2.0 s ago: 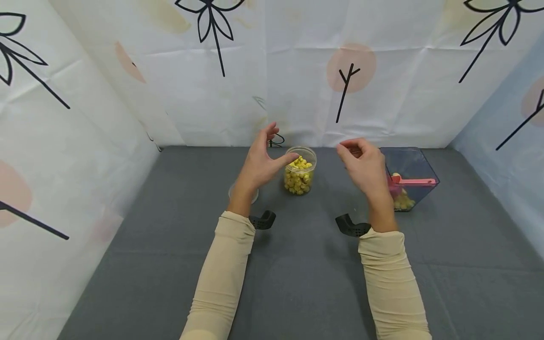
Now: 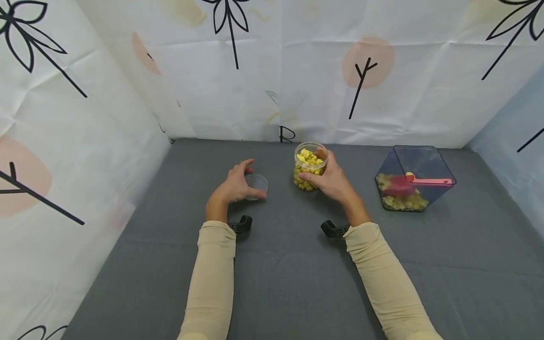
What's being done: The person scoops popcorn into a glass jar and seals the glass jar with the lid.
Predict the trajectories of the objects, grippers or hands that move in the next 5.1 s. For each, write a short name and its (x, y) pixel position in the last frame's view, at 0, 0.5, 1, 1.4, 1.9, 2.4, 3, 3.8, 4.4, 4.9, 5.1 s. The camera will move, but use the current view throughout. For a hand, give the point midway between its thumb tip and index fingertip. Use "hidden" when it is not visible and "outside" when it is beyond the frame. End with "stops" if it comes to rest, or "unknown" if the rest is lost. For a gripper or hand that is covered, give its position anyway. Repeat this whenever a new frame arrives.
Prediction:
clear round plastic lid: (254, 187) (255, 184) (263, 166) (276, 163) (280, 163) (280, 161) (281, 160) (292, 145) (308, 144) (313, 152) (314, 153)
left hand: (258, 176) (258, 176) (264, 159) (276, 153) (281, 153) (280, 150) (281, 150) (292, 137) (315, 142) (322, 147) (322, 145)

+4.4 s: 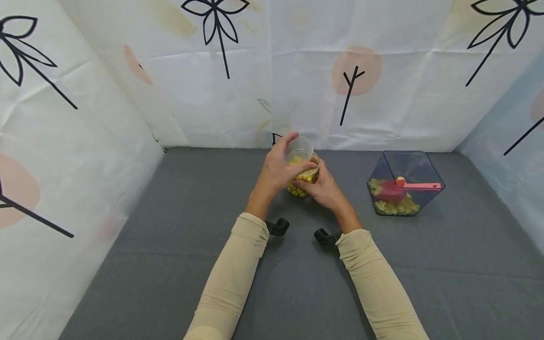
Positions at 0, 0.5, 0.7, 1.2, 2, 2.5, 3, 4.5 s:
clear round plastic lid: (298, 151) (304, 159) stops
left hand: (305, 148) (313, 153) (313, 152) (313, 154) (302, 151) (297, 163) (305, 168) (303, 168)
right hand: (302, 167) (298, 172) (298, 172) (302, 171) (313, 167) (313, 148) (301, 158) (299, 157)

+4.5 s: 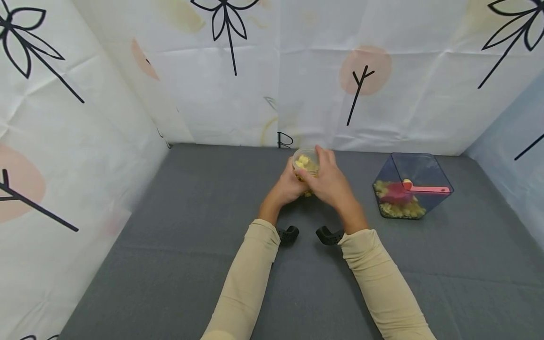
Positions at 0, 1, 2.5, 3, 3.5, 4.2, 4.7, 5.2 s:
right hand: (306, 156) (309, 157) (296, 149) (298, 148) (295, 154) (295, 152) (293, 159) (296, 151)

